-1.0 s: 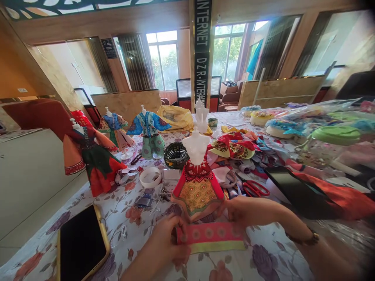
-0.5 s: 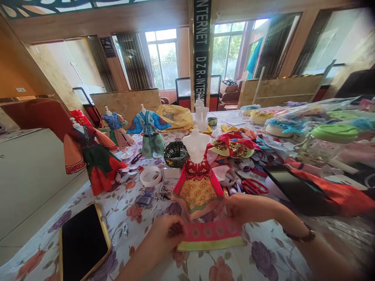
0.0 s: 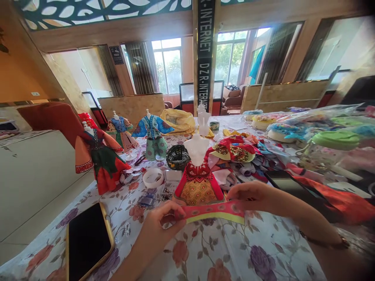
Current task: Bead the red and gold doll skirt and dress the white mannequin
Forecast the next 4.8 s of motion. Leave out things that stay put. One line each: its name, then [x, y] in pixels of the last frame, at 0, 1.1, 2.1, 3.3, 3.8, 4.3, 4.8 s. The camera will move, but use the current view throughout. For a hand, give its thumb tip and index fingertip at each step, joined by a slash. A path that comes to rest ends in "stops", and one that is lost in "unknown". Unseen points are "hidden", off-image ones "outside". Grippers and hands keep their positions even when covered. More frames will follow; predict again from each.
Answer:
pink and yellow fabric strip: [212, 212] [209, 154] [196, 156] [197, 159] [196, 158] [187, 161] [199, 158]
left hand: [185, 219]/[183, 220] [183, 147]/[178, 142] [177, 150]/[177, 152] [193, 150]/[192, 148] [196, 146]/[195, 147] [181, 144]/[181, 148] [198, 141]/[197, 135]
right hand: [234, 206]/[227, 203] [237, 145]/[232, 145] [220, 146]/[220, 148] [199, 147]/[198, 145] [199, 144]/[199, 143] [216, 158]/[215, 157] [198, 156]/[194, 141]

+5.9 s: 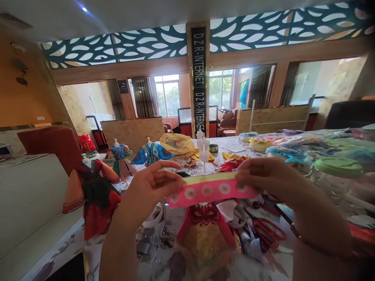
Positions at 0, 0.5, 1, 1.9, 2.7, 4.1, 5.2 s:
pink and yellow fabric strip: [210, 189] [203, 193] [203, 196] [204, 194] [204, 191] [206, 187] [205, 193]
white mannequin with red and gold skirt: [204, 222] [204, 222] [204, 222] [208, 217] [209, 213] [207, 217] [205, 218]
left hand: [186, 183]/[180, 169] [185, 186]/[186, 179] [193, 188]/[196, 181] [197, 176]/[200, 177] [190, 180]/[201, 175] [204, 184]/[195, 171] [204, 189]/[205, 175]
right hand: [234, 179]/[236, 178] [224, 185]/[228, 190] [207, 185]/[211, 186] [202, 181]/[203, 176] [201, 183]/[201, 177] [215, 175]/[220, 175] [221, 185]/[222, 187]

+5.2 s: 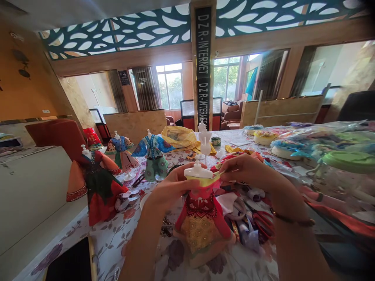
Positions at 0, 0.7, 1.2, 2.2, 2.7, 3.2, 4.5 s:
pink and yellow fabric strip: [203, 186] [203, 204] [200, 200] [198, 188] [198, 188] [200, 179] [203, 177]
white mannequin with red and gold skirt: [200, 212] [201, 218] [201, 220] [199, 214] [201, 214] [202, 207] [206, 205]
left hand: [201, 182]/[204, 168] [187, 193]/[202, 174] [186, 196]/[203, 176] [193, 182]/[203, 162] [193, 177]/[202, 164] unknown
right hand: [220, 178]/[221, 180] [232, 213]/[235, 220] [218, 186]/[220, 190] [201, 170]/[202, 172] [198, 171]/[197, 174] [201, 171]/[195, 169] [206, 169]/[203, 164]

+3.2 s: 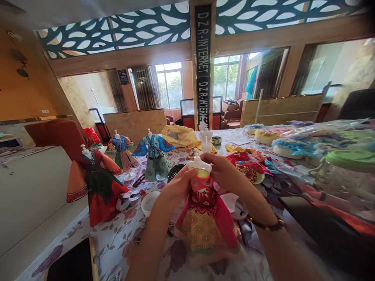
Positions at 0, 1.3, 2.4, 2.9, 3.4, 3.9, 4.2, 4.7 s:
pink and yellow fabric strip: [202, 179] [205, 176] [207, 178] [207, 178] [205, 176] [206, 172] [205, 172] [203, 175]
right hand: [203, 170]/[197, 169] [209, 169]/[205, 163] [211, 173]/[211, 163] [214, 183]/[206, 170] [213, 184]/[204, 162] [199, 183]/[200, 153] [197, 185]/[201, 153] [194, 188]/[200, 153]

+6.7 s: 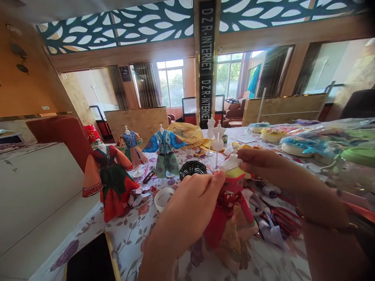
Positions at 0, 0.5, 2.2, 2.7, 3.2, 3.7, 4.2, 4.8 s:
pink and yellow fabric strip: [234, 180] [222, 175] [213, 187] [210, 180] [212, 178] [212, 181] [217, 185] [224, 203]
white mannequin with red and gold skirt: [230, 208] [224, 205] [214, 216] [213, 209] [213, 206] [213, 209] [215, 214] [215, 217]
left hand: [226, 174]/[226, 201] [222, 167]/[217, 179] [212, 173]/[209, 172] [211, 169]/[214, 170] [213, 164]/[216, 169] [215, 167]/[219, 168] [216, 167]/[215, 177] [211, 167]/[216, 169]
right hand: [236, 165]/[229, 164] [226, 166]/[219, 159] [222, 171]/[218, 168] [220, 166]/[211, 160] [230, 164]/[215, 157] [224, 171]/[222, 174] [235, 172]/[233, 181] [233, 193]/[235, 202]

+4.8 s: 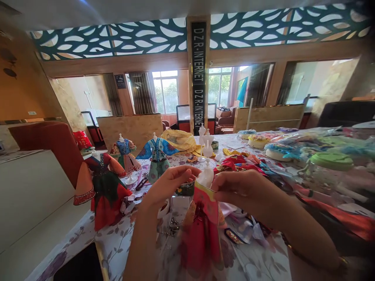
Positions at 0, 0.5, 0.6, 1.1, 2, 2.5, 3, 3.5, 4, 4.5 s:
pink and yellow fabric strip: [206, 203] [202, 231] [210, 228] [273, 262] outside [223, 271] outside outside outside outside
white mannequin with red and gold skirt: [202, 220] [202, 220] [202, 220] [202, 220] [217, 205] [217, 176] [220, 172] [216, 174] [214, 177] [211, 179]
left hand: [197, 172]/[203, 174] [191, 199]/[196, 189] [193, 207]/[199, 198] [200, 225]/[194, 196] [223, 178]/[213, 155] [233, 146]/[211, 139] [233, 143]/[213, 139] [227, 149]/[210, 145] [222, 154]/[207, 148] [221, 161]/[204, 147]
right hand: [213, 194]/[215, 201] [205, 189]/[200, 191] [214, 199]/[211, 205] [268, 235]/[274, 250] [271, 271]/[274, 273] [239, 264]/[231, 267] outside outside outside outside

